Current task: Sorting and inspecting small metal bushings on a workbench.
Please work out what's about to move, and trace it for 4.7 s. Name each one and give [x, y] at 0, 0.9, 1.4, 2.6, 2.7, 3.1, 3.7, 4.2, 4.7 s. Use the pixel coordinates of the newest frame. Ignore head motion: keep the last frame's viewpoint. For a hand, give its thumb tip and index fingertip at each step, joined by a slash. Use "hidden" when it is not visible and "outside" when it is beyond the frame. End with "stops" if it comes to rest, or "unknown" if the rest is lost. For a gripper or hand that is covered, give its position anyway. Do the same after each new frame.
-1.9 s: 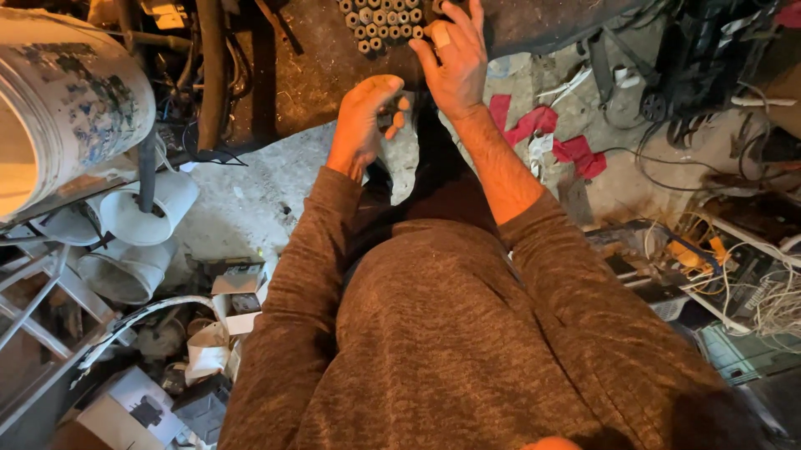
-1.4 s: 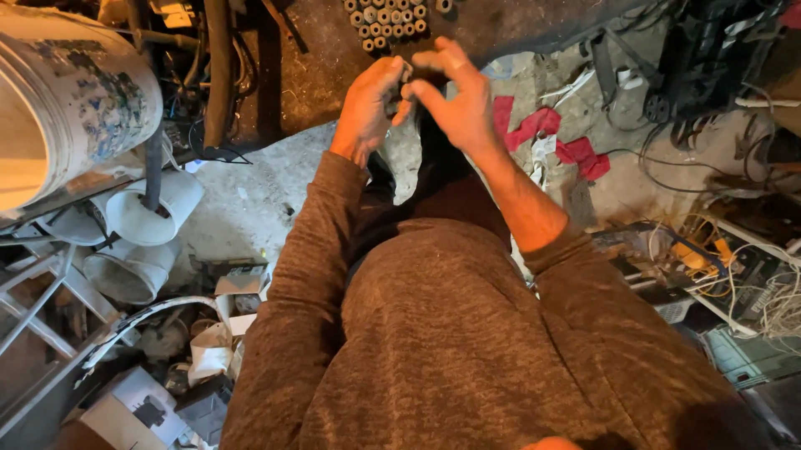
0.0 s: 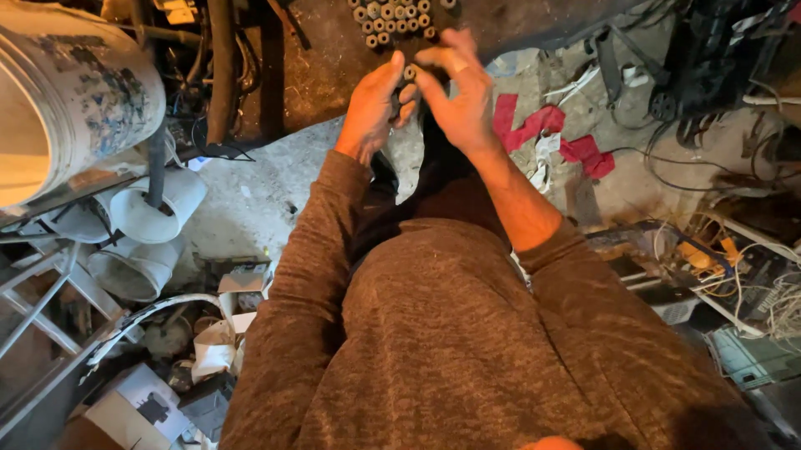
small metal bushing: [409, 72] [402, 45] hidden [395, 62] stops
small metal bushing: hidden hidden hidden [388, 110] [391, 115] [428, 52] stops
left hand: [394, 56]/[414, 77] [385, 78]/[390, 85] [367, 73]/[381, 79] [371, 106]/[366, 111] [379, 111]/[371, 117] [384, 112]/[389, 96] [380, 87]/[406, 65] [389, 97]/[392, 111] [388, 87]/[399, 105]
right hand: [424, 74]/[428, 57] [408, 53]/[413, 45] [390, 73]/[394, 57] [386, 120]/[382, 99] [389, 127]/[385, 105] [427, 60]/[438, 48] [403, 104]/[394, 83] [396, 117]/[396, 95] [402, 104]/[413, 84]

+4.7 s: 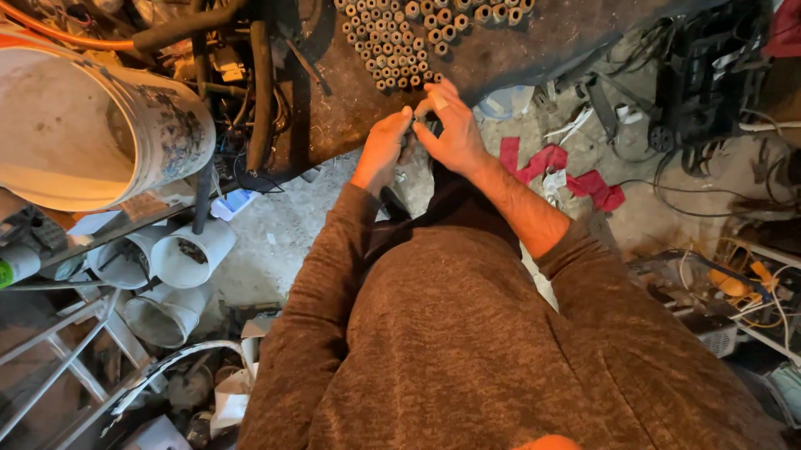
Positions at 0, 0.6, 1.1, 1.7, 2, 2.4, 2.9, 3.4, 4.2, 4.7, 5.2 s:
gray metal bushing: hidden [403, 119] [400, 112] [397, 104] [396, 107] [376, 107] [373, 102] hidden hidden hidden hidden
left hand: [405, 110]/[415, 126] [417, 119]/[404, 109] [416, 113]/[415, 95] [403, 112]/[396, 103] [403, 111]/[394, 105] [363, 109]/[376, 102] [359, 103]/[367, 97] outside [387, 13]/outside outside outside
right hand: [418, 122]/[427, 104] [437, 89]/[444, 80] [457, 88]/[463, 75] [437, 97]/[441, 86] [421, 95]/[435, 90] [448, 100]/[452, 90] [437, 111]/[436, 99] [438, 117]/[437, 99] [523, 70]/[535, 42] outside outside

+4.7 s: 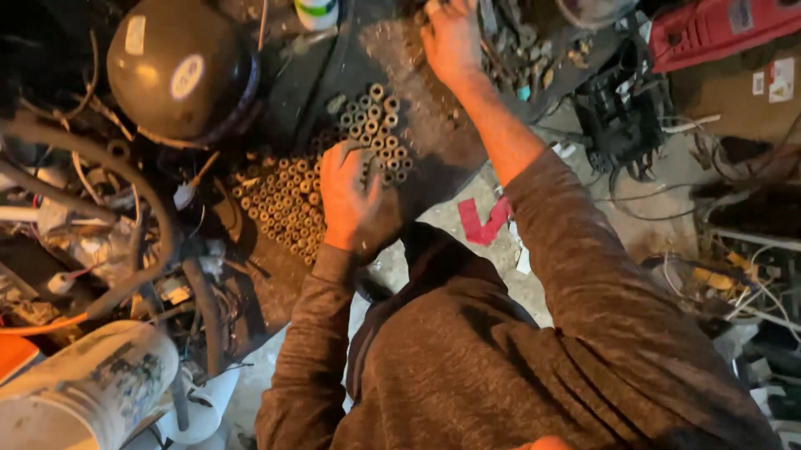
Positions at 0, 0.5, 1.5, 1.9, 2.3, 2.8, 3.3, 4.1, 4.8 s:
large metal bushing: hidden [460, 27] [231, 223] [250, 230] [255, 233] [256, 220] [226, 204] hidden hidden
left hand: [375, 158]/[368, 152] [423, 29]/[417, 6] [305, 286]/[305, 273] [245, 239]/[235, 229] [253, 177]/[234, 176] [257, 188]/[244, 186] [242, 201]/[224, 187] [228, 217]/[231, 204] [299, 284]/[306, 263]
right hand: [423, 26]/[429, 8] [456, 32]/[476, 4] [239, 222]/[232, 212] [259, 223]/[252, 223] [268, 233]/[259, 225] [268, 221]/[258, 208] [236, 204]/[231, 199] [286, 226]/[273, 216] [339, 265]/[335, 257]

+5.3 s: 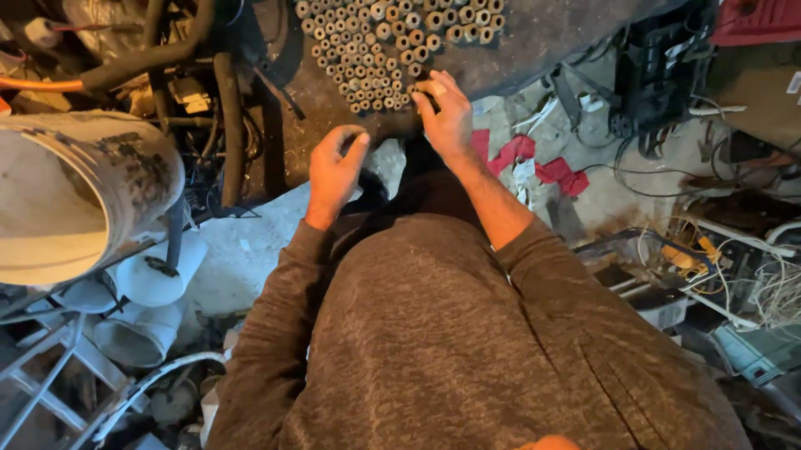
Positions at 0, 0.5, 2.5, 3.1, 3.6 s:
left hand: [365, 138]/[363, 134] [383, 129]/[381, 127] unknown
right hand: [416, 94]/[421, 85] [465, 76]/[471, 64] outside outside outside

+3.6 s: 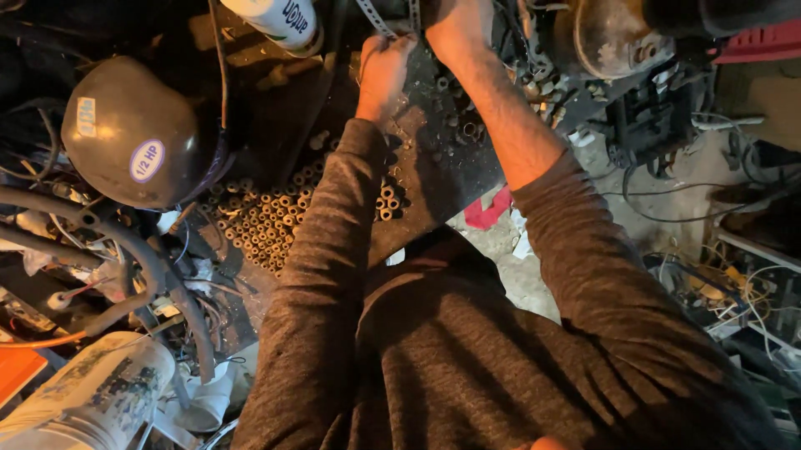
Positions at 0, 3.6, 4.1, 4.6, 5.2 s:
left hand: [410, 37]/[413, 37] [431, 226]/[418, 214] [428, 227]/[423, 216] [435, 238]/[428, 226] [481, 244]/[479, 229]
right hand: [438, 13]/[449, 4] outside unknown

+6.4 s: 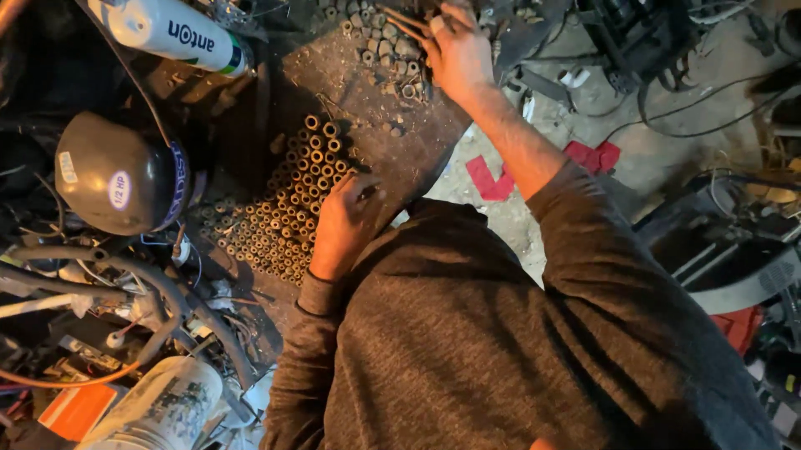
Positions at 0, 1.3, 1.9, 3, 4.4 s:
short copper pipe: [407, 25] hidden [399, 68] stops
dark metal bushing: hidden hidden hidden [308, 314] [342, 212]
left hand: [381, 192]/[377, 181] [354, 142]/[361, 139] [350, 167]/[324, 146] [315, 313]/[304, 313] [354, 209]/[356, 212]
right hand: [427, 42]/[435, 22] [379, 90]/[373, 74] [370, 133]/[364, 116] [338, 297]/[343, 285] [378, 135]/[368, 109]

